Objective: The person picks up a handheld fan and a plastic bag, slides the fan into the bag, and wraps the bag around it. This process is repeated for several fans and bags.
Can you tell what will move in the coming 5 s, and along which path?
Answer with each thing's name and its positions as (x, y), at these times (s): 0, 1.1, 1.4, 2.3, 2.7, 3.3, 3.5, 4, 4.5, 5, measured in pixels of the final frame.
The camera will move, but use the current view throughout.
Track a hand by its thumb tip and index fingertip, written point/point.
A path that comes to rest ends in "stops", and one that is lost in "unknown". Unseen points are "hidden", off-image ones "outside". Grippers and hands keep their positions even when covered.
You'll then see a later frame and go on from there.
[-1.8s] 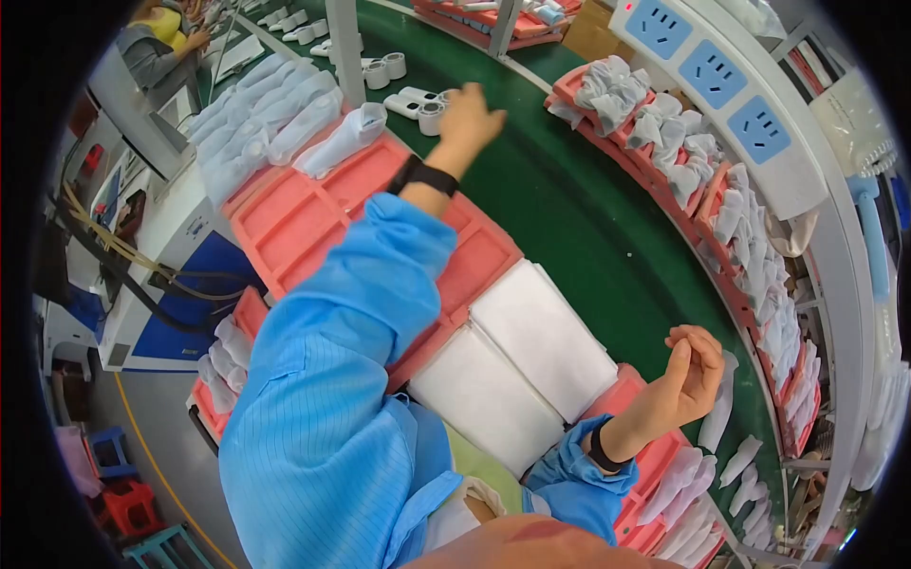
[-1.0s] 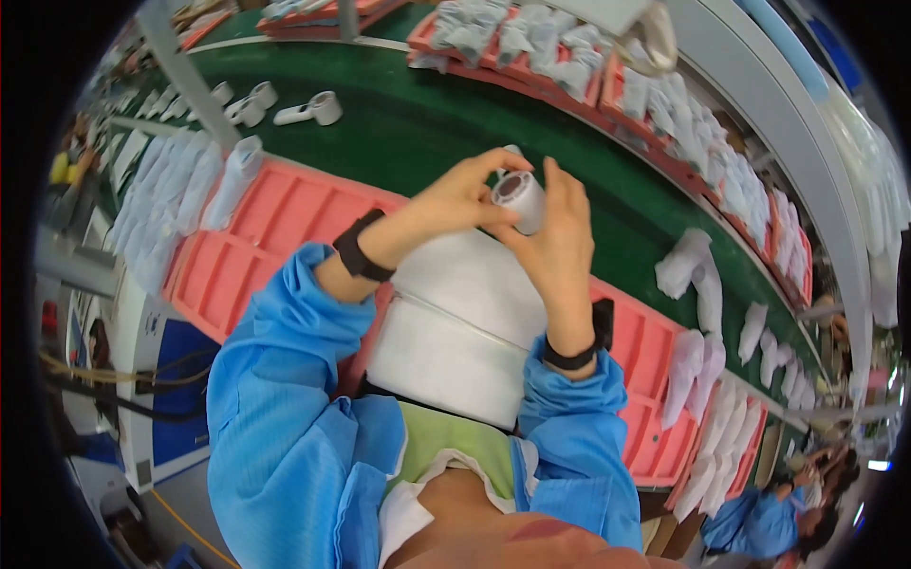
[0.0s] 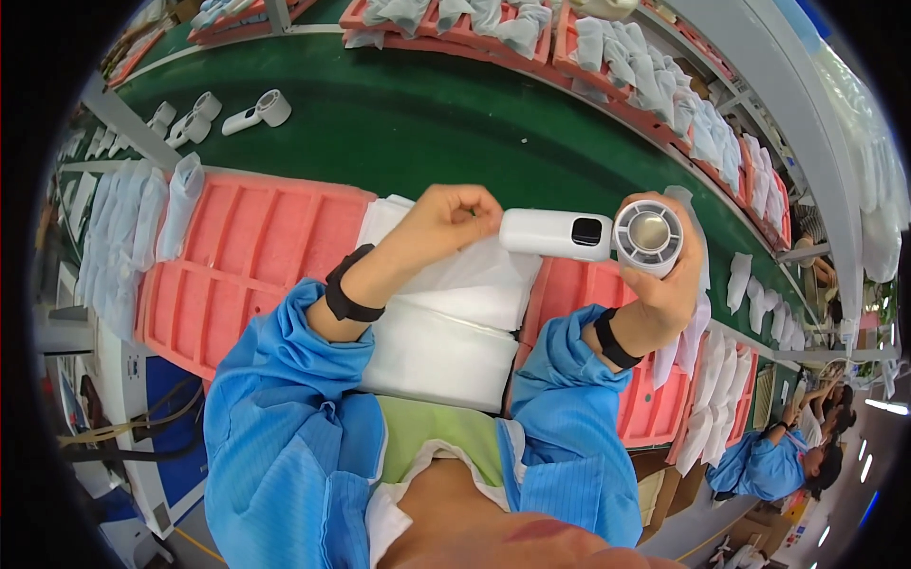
white handheld fan: (598, 235) (430, 194) (404, 151) (454, 137) (438, 130) (561, 163) (612, 182) stops
white handheld fan: (256, 114) (256, 114) (256, 114) (256, 114) (256, 114) (297, 121) (427, 156) (541, 181) (520, 175) (594, 205)
translucent white plastic bag: (470, 263) (355, 135) (376, 131) (459, 135) (401, 115) (560, 163) (612, 182) stops
left hand: (502, 225)/(497, 228) (415, 146)/(434, 150) (453, 196)/(464, 186) (453, 184)/(440, 121) (450, 161)/(434, 146) (344, 113)/(320, 98) (406, 132)/(403, 114) (515, 293)/(511, 272) (509, 293)/(504, 274) (501, 273)/(490, 266)
right hand: (624, 270)/(639, 200) (451, 262)/(479, 156) (436, 214)/(470, 132) (459, 194)/(472, 158) (469, 184)/(489, 153) (554, 173)/(583, 148) (470, 182)/(508, 129) (557, 183)/(582, 174) (520, 182)/(545, 173) (584, 226)/(622, 174)

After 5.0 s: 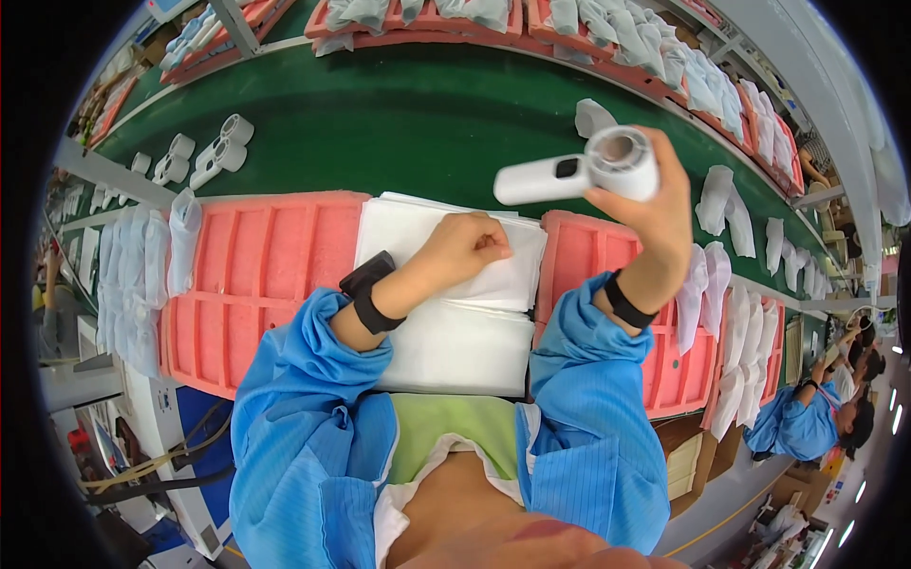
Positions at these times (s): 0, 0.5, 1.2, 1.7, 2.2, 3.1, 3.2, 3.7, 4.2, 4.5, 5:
white handheld fan: (581, 174) (551, 196) (418, 155) (281, 192) (420, 144) (401, 154) (387, 177) (556, 129) (579, 147) stops
white handheld fan: (219, 161) (219, 161) (219, 161) (219, 161) (219, 161) (219, 161) (219, 161) (255, 162) (475, 131) (539, 117) (597, 204)
translucent white plastic bag: (455, 256) (452, 234) (423, 143) (351, 177) (420, 138) (378, 154) (359, 180) (557, 129) (579, 147) stops
left hand: (506, 255)/(495, 249) (470, 192)/(470, 198) (459, 212)/(476, 182) (432, 195)/(420, 125) (430, 172)/(399, 135) (430, 156)/(408, 151) (402, 130)/(384, 128) (308, 145)/(272, 136) (477, 170)/(452, 125) (517, 264)/(513, 246) (487, 205)/(483, 208)
right hand: (579, 195)/(612, 136) (566, 223)/(592, 149) (458, 185)/(472, 111) (435, 228)/(437, 135) (458, 184)/(462, 145) (467, 192)/(471, 163) (471, 202)/(472, 175) (558, 145)/(580, 118) (483, 155)/(500, 110) (538, 140)/(563, 102) (621, 232)/(627, 155)

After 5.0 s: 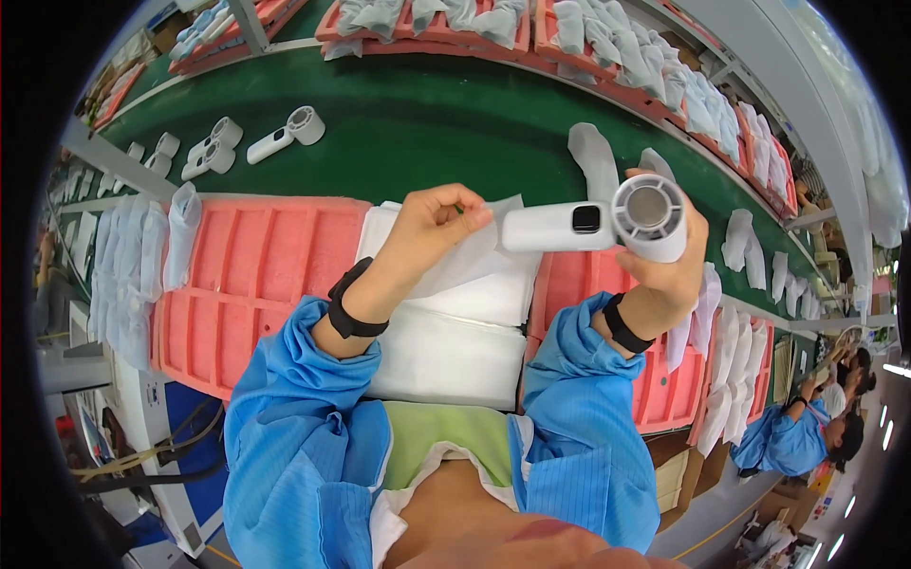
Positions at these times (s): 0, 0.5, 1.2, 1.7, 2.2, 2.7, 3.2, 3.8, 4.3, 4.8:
white handheld fan: (598, 225) (396, 202) (284, 192) (387, 165) (528, 136) (597, 191) stops
white handheld fan: (286, 135) (286, 135) (286, 135) (286, 135) (313, 137) (477, 157) (569, 145) (535, 168) (556, 198) (486, 184)
translucent white plastic bag: (463, 253) (403, 165) (362, 175) (380, 161) (530, 136) (597, 191) stops
translucent white plastic bag: hidden hidden hidden hidden (448, 263) (448, 263) (445, 266) (468, 267) (446, 246) (427, 186)
left hand: (487, 219)/(482, 221) (419, 179)/(426, 174) (444, 209)/(440, 146) (447, 190)/(419, 173) (356, 122)/(328, 105) (474, 189)/(462, 142) (506, 276)/(497, 264) (496, 245)/(487, 242) (465, 204)/(458, 206) (410, 154)/(418, 154)
right hand: (617, 252)/(627, 177) (455, 221)/(446, 149) (439, 220)/(447, 148) (461, 191)/(473, 164) (528, 171)/(547, 149) (478, 173)/(498, 126) (568, 163)/(596, 128) (539, 185)/(559, 159) (590, 246)/(617, 158) (506, 232)/(547, 155)

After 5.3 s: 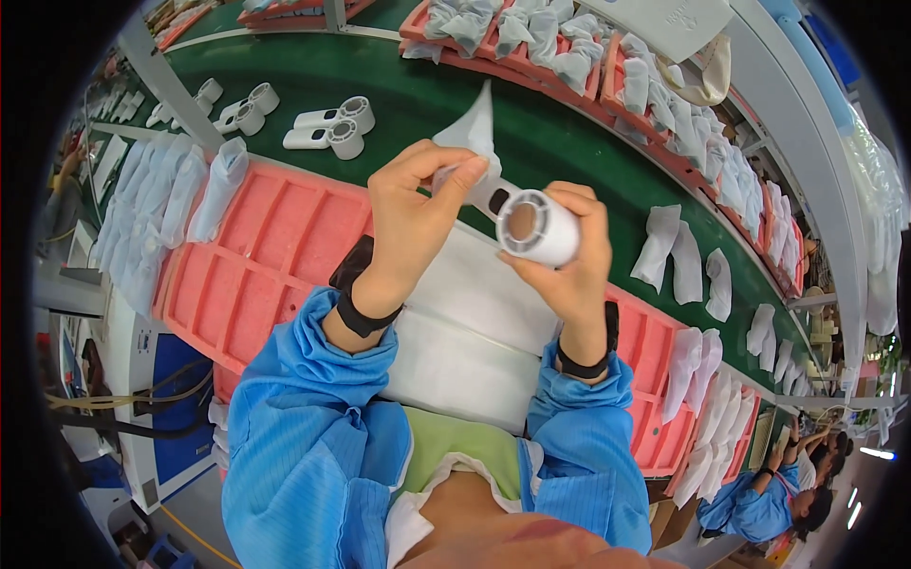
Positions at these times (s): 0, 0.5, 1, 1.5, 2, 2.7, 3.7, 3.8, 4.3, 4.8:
white handheld fan: (512, 211) (547, 249) (530, 198) (522, 203) (505, 199) (557, 188) (644, 226) stops
white handheld fan: (323, 138) (323, 138) (323, 138) (323, 138) (323, 138) (323, 138) (616, 198) (638, 216) (684, 294) (558, 229)
translucent white plastic bag: (467, 142) (480, 212) (494, 144) (511, 167) (505, 196) (559, 180) (644, 226) stops
translucent white plastic bag: hidden hidden hidden hidden hidden (495, 290) (495, 290) (495, 290) (522, 291) (460, 175)
left hand: (478, 164)/(473, 160) (486, 166)/(490, 165) (494, 169)/(500, 163) (531, 247)/(535, 231) (518, 232)/(532, 176) (516, 197)/(505, 182) (553, 291)/(550, 251) (541, 320)/(542, 299) (539, 272)/(531, 268) (487, 175)/(493, 174)
right hand: (500, 261)/(552, 197) (555, 305)/(624, 233) (514, 233)/(567, 197) (503, 226)/(539, 181) (508, 245)/(543, 176) (540, 234)/(546, 211) (582, 221)/(618, 190) (609, 230)/(646, 199) (654, 319)/(682, 259) (548, 275)/(581, 211)

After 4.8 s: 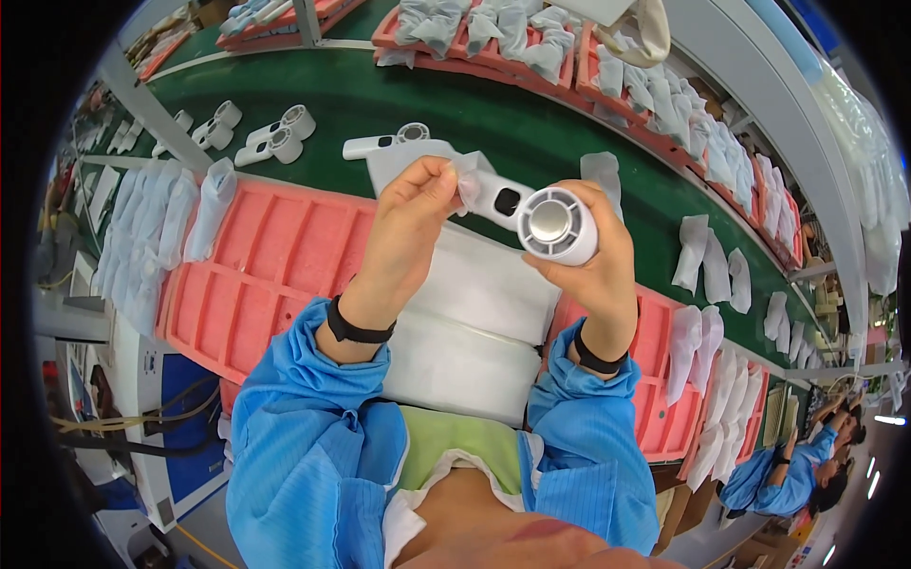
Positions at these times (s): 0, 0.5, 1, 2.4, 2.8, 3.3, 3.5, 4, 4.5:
white handheld fan: (521, 211) (483, 205) (495, 188) (517, 186) (587, 177) (603, 194) (615, 207) stops
white handheld fan: (387, 144) (387, 144) (387, 144) (387, 144) (434, 165) (590, 177) (638, 207) (597, 249) (515, 201)
translucent white plastic bag: (424, 171) (463, 173) (493, 184) (511, 177) (587, 177) (603, 193) (615, 207) stops
translucent white plastic bag: hidden hidden hidden (470, 279) (470, 279) (470, 279) (474, 282) (494, 262) (504, 185)
left hand: (456, 169)/(462, 168) (476, 203)/(475, 194) (495, 225)/(514, 178) (460, 135)/(445, 125) (469, 181)/(460, 145) (539, 298)/(536, 269) (526, 296)/(519, 283) (506, 228)/(503, 230) (504, 238)/(510, 218)
right hand: (528, 262)/(553, 194) (478, 242)/(502, 174) (489, 229)/(523, 162) (522, 219)/(526, 196) (542, 203)/(574, 174) (570, 193)/(598, 167) (621, 227)/(647, 194) (592, 279)/(604, 216) (497, 223)/(522, 157)

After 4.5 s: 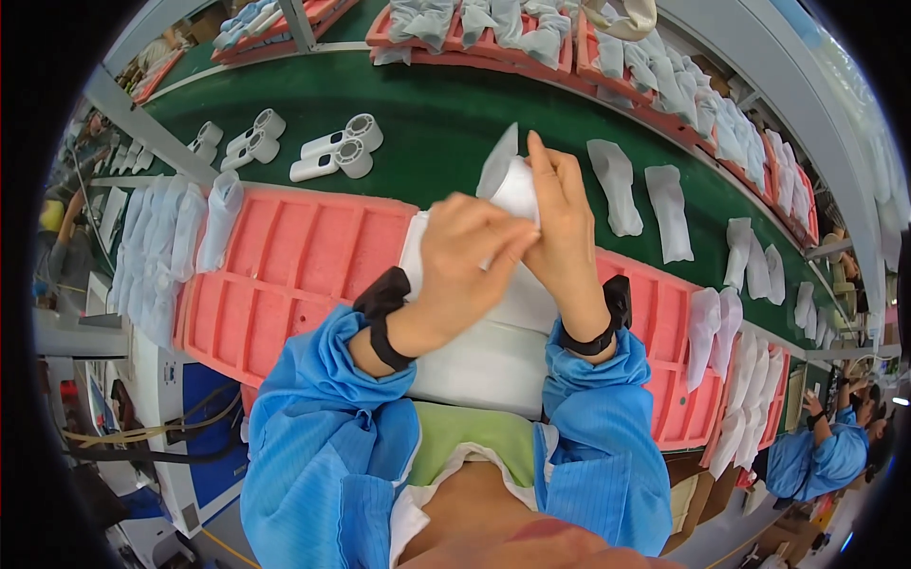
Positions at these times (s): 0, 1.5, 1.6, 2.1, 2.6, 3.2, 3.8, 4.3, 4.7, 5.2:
white handheld fan: (515, 189) (567, 152) (572, 171) (606, 190) stops
white handheld fan: (332, 162) (332, 162) (341, 169) (543, 174) (648, 233) (511, 207) (532, 177) (497, 164) (507, 158) (591, 163)
white handheld fan: (342, 139) (342, 139) (342, 139) (342, 139) (342, 139) (342, 139) (342, 139) (342, 139) (342, 139) (424, 156)
translucent white plastic bag: (505, 174) (567, 152) (572, 171) (606, 190) stops
translucent white plastic bag: hidden (493, 269) (493, 269) (493, 269) (481, 274) (481, 182) (531, 174) (527, 161) (524, 153) (587, 162)
left hand: (511, 228)/(515, 207) (408, 154)/(388, 137) (398, 165)/(377, 144) (542, 230)/(524, 183) (539, 276)/(527, 269) (473, 175)/(477, 179) (521, 231)/(524, 184) (484, 199)/(461, 146) (468, 163)/(451, 152) (457, 164)/(442, 137)
right hand: (504, 213)/(525, 143) (560, 185)/(572, 169) (576, 196)/(594, 177) (531, 192)/(557, 152) (650, 249)/(672, 205) (502, 245)/(511, 168) (508, 197)/(546, 148) (502, 215)/(510, 177) (510, 207)/(523, 179) (557, 193)/(585, 159)

